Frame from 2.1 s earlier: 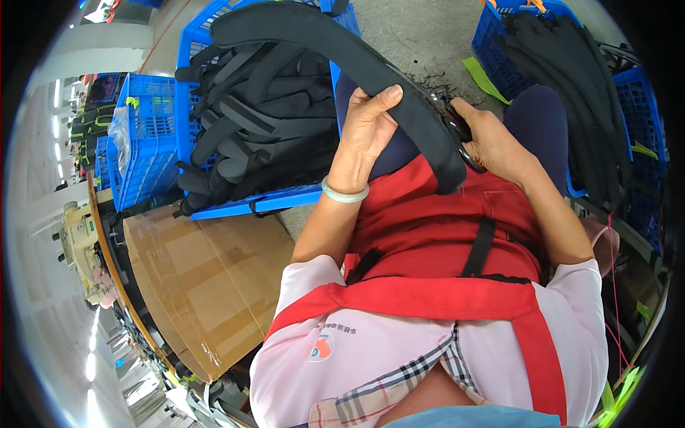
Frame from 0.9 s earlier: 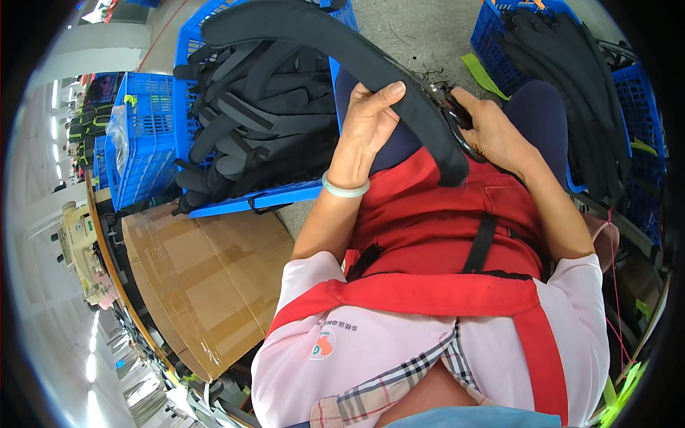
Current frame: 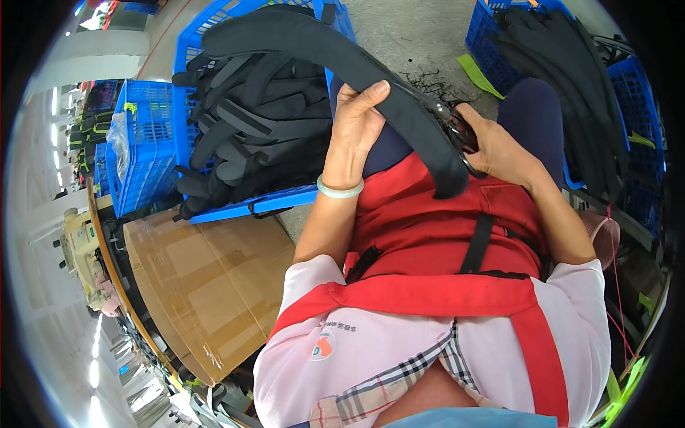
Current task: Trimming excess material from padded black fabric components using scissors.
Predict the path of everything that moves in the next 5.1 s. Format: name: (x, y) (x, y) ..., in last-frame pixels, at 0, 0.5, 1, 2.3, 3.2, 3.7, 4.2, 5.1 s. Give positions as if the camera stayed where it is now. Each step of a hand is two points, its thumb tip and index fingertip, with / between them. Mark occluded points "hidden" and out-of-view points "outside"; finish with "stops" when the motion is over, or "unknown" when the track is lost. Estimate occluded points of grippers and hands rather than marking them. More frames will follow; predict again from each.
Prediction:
black-handled scissors: (449, 120) (443, 111) (453, 97) (446, 113) (441, 107) (438, 103) stops
left hand: (383, 85)/(375, 73) (390, 89)/(382, 77) (389, 81)/(383, 74) (390, 87)/(386, 77) (395, 87)/(389, 77) (388, 77)/(380, 68) (389, 79)/(381, 69) (390, 83)/(385, 73)
right hand: (461, 153)/(459, 121) (451, 141)/(452, 116) (460, 134)/(459, 107) (434, 140)/(452, 125) (428, 131)/(447, 118) (425, 130)/(449, 114) (427, 134)/(447, 108) (429, 139)/(449, 115)

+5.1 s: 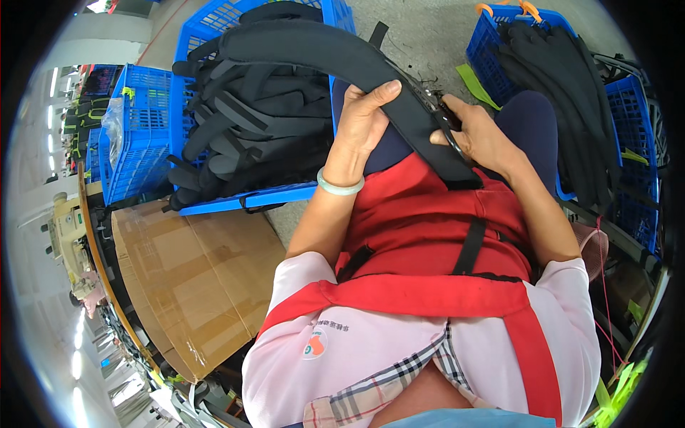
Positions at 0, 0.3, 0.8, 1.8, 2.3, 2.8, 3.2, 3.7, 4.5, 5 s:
black padded shoulder strap: (366, 67) (362, 64) (367, 69) (374, 64) (377, 65) (384, 68) (384, 52) (458, 69) (444, 102) (452, 109)
black-handled scissors: (437, 109) (438, 109) (435, 106) (444, 95) (446, 90) (445, 93) (457, 70) (505, 49) (506, 100) (507, 106)
left hand: (395, 85)/(390, 74) (379, 73)/(370, 61) (390, 79)/(383, 69) (393, 71)/(386, 58) (389, 66)/(382, 55) (396, 72)/(390, 60) (387, 44)/(378, 33) (463, 115)/(459, 99) (448, 74)/(453, 66) (460, 80)/(464, 77)
right hand: (428, 142)/(448, 121) (426, 133)/(447, 122) (422, 131)/(442, 118) (432, 124)/(449, 112) (435, 119)/(452, 97) (434, 124)/(451, 100) (441, 85)/(455, 85) (470, 64)/(493, 62) (497, 145)/(524, 116) (500, 149)/(519, 119)

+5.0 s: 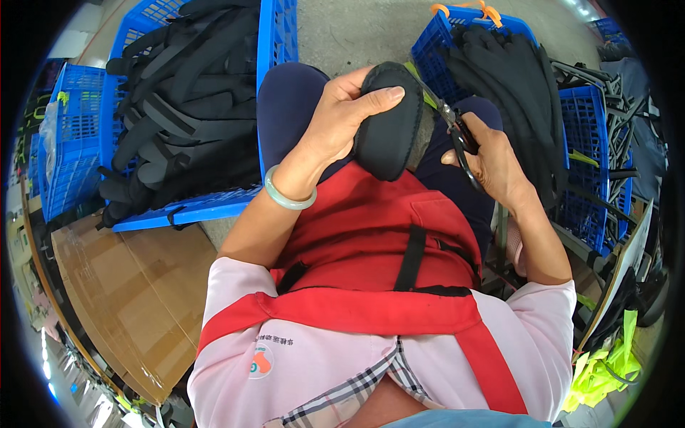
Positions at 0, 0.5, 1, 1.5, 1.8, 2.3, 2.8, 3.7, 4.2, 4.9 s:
black padded shoulder strap: (387, 124) (386, 130) (400, 148) (413, 168) (413, 176) (414, 186) (418, 166) (442, 134) (505, 111) (284, 38)
black-handled scissors: (451, 118) (452, 124) (473, 140) (491, 154) (499, 156) (508, 153) (513, 123) (508, 167) (523, 203) (415, 143)
left hand: (401, 93)/(406, 88) (400, 97)/(405, 92) (421, 125)/(426, 119) (439, 154)/(444, 145) (444, 163)/(447, 155) (446, 179)/(452, 164) (439, 153)/(442, 132) (465, 136)/(490, 161) (477, 100)/(503, 114) (369, 101)/(364, 78)
right hand: (438, 165)/(462, 130) (443, 168)/(465, 148) (464, 182)/(477, 158) (486, 198)/(511, 174) (496, 198)/(528, 170) (507, 195)/(538, 160) (521, 166)/(549, 130) (492, 184)/(506, 173) (504, 188)/(509, 170) (399, 191)/(419, 152)

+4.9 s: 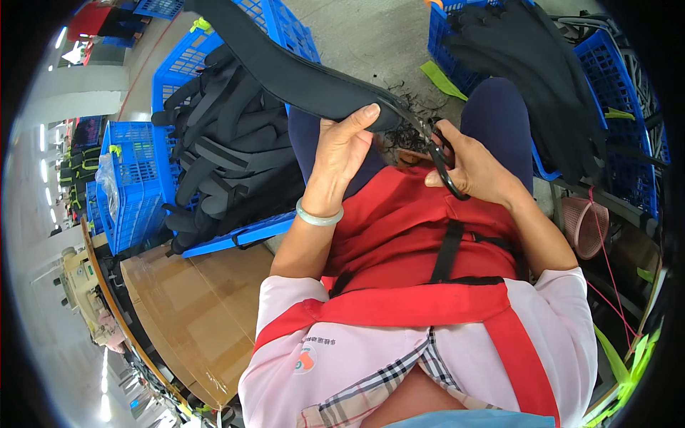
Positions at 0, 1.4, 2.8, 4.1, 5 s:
black padded shoulder strap: (287, 77) (303, 81) (315, 86) (317, 82) (321, 88)
black-handled scissors: (430, 137) (424, 133) (414, 141) (409, 131) (420, 135)
left hand: (374, 110)/(364, 91) (368, 117)/(361, 104) (360, 116)/(357, 106) stops
right hand: (423, 184)/(438, 144) (418, 164)/(440, 146) (407, 174)/(425, 145) (410, 158)/(417, 132) (423, 164)/(430, 138)

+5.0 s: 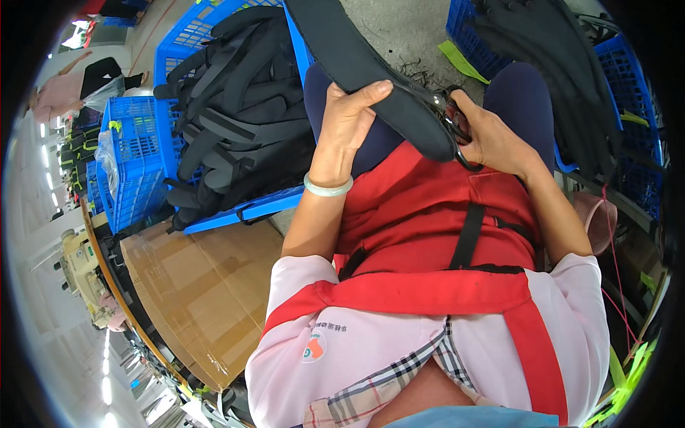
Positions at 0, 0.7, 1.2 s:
black-handled scissors: (446, 111) (445, 105) (437, 100)
left hand: (386, 86)/(378, 72) (374, 73)/(368, 64) (380, 81)/(371, 68)
right hand: (448, 142)/(457, 116) (443, 130)/(453, 113) (439, 134)/(446, 104)

